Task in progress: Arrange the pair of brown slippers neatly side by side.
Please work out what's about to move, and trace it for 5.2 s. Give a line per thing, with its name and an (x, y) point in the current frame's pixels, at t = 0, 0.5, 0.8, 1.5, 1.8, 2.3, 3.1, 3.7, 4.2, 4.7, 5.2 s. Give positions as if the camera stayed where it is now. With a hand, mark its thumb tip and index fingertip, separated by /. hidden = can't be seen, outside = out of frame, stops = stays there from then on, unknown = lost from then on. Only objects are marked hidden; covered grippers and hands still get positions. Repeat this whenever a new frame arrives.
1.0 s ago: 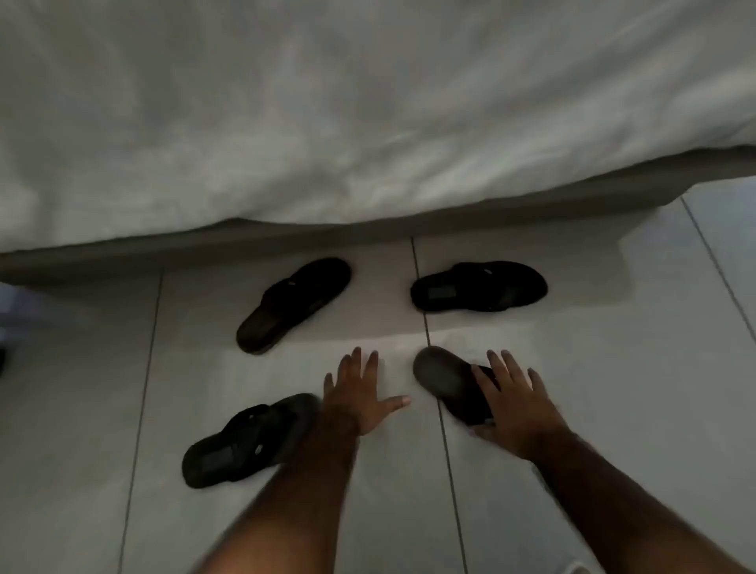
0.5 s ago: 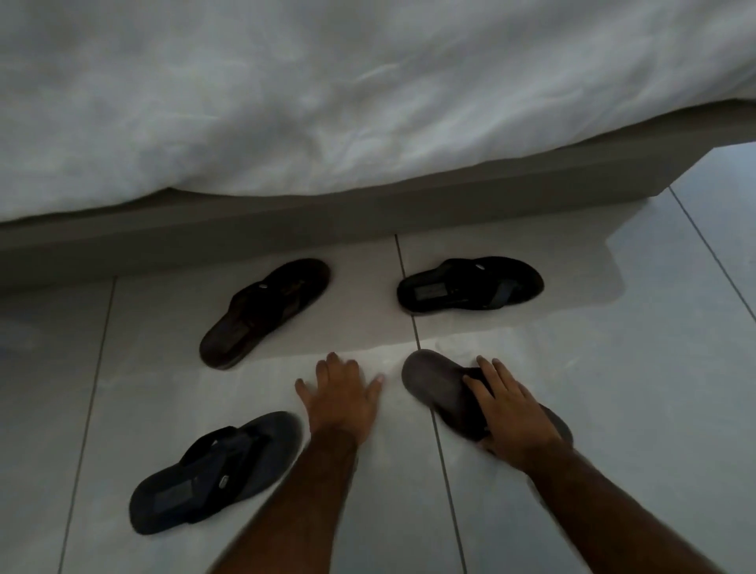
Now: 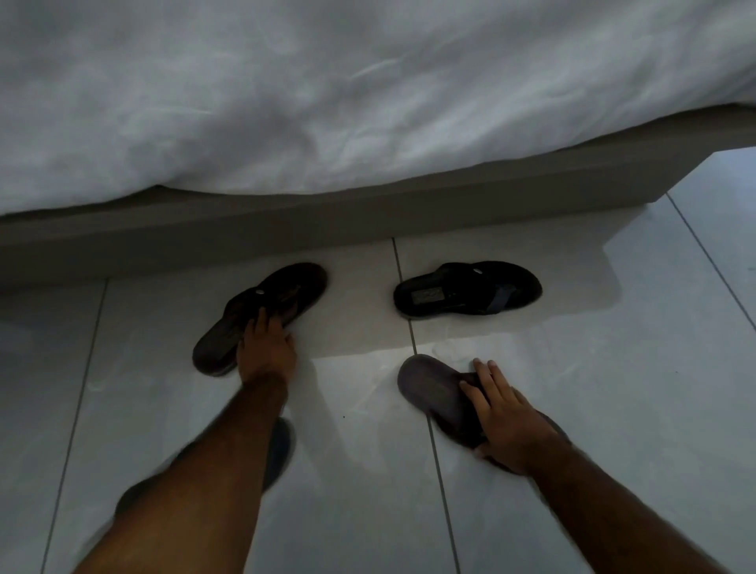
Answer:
brown slipper: (261, 315) (350, 356) (420, 351) (462, 348) (462, 348) (462, 348) (501, 321) (536, 290) (536, 287) (538, 304) (542, 307)
brown slipper: (478, 414) (482, 428) (482, 430) (486, 424) (484, 423) (485, 422) (483, 391) (481, 296) (487, 296) (491, 315) (490, 315)
black slipper: (467, 290) (467, 290) (467, 290) (469, 287) (408, 274) (279, 302) stops
left hand: (289, 335)/(272, 314) (356, 390)/(359, 372) (427, 377)/(428, 363) (436, 318)/(419, 289) (386, 307)/(360, 282) (253, 322)/(228, 316) (533, 420)/(468, 374) (489, 346)/(481, 284) (484, 347)/(483, 285) (488, 370)/(487, 305) (379, 311)/(353, 284)
right hand: (471, 448)/(464, 376) (485, 460)/(459, 394) (490, 462)/(469, 392) (495, 467)/(495, 357) (495, 468)/(493, 356) (500, 477)/(487, 359) (524, 378)/(509, 335) (541, 326)/(535, 290) (543, 330)/(537, 288) (544, 354)/(542, 307) (424, 353)/(420, 304)

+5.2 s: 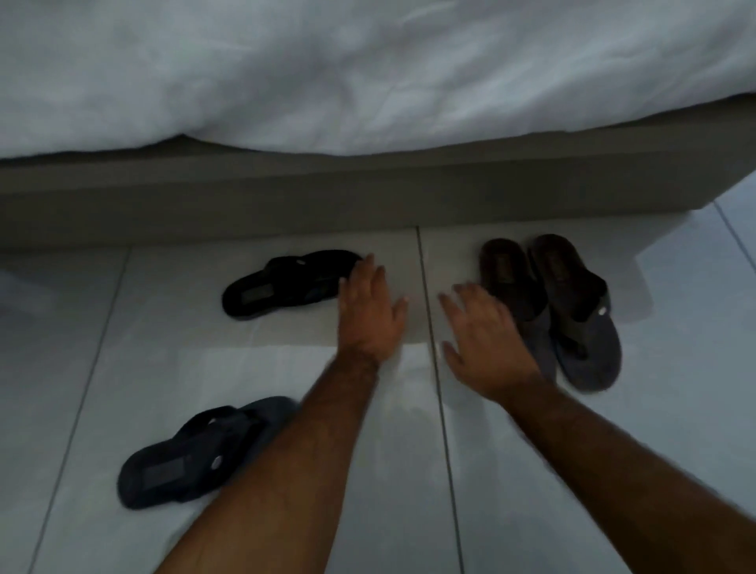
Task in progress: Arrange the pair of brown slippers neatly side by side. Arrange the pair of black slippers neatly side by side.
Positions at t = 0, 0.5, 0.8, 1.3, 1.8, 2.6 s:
black slipper: (295, 282) (299, 282) (299, 281) (369, 310) (367, 295) (368, 328)
black slipper: (209, 452) (219, 450) (238, 417) (306, 324) (306, 300) (308, 328)
left hand: (402, 297)/(377, 267) (240, 394)/(211, 403) (281, 394)/(246, 379) (323, 341)/(318, 322) (320, 314)/(317, 292) (330, 346)/(323, 320)
right hand: (446, 344)/(446, 292) (332, 321)/(331, 263) (332, 339)/(336, 277) (355, 365)/(356, 333) (367, 349)/(376, 280) (372, 385)/(373, 306)

